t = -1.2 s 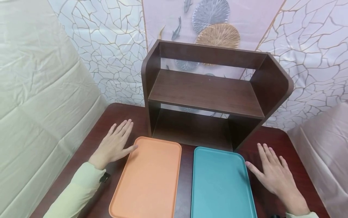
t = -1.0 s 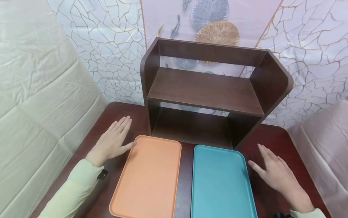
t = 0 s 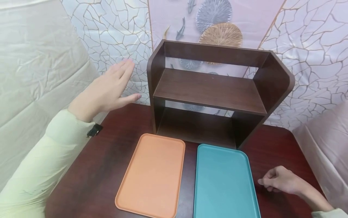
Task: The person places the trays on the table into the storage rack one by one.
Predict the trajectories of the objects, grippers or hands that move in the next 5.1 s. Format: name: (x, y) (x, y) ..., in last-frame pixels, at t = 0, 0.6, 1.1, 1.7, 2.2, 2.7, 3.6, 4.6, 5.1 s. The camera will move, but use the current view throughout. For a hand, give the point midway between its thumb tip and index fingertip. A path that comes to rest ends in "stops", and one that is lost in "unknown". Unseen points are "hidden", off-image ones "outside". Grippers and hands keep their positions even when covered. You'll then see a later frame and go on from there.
teal tray: (225, 182) (225, 182) (225, 182) (226, 182) (223, 182) (218, 179) (216, 158) (199, 104) (192, 92)
right hand: (264, 182) (262, 188) (257, 189) (258, 190) (253, 188) (249, 185) (256, 161) (232, 106) (223, 92)

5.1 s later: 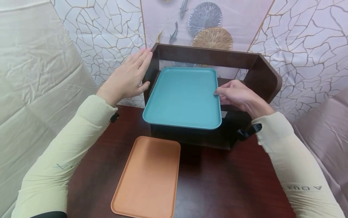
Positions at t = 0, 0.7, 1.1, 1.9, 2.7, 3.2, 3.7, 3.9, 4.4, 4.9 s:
right hand: (216, 93) (211, 91) (210, 92) (211, 94) (233, 84) (262, 83) (263, 81) (264, 81) unknown

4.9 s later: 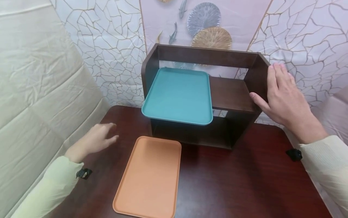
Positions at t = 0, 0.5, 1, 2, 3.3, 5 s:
orange tray: (152, 174) (152, 174) (152, 174) (155, 176) (187, 152) (208, 135)
left hand: (122, 131) (128, 156) (132, 162) (136, 165) (168, 141) (195, 124)

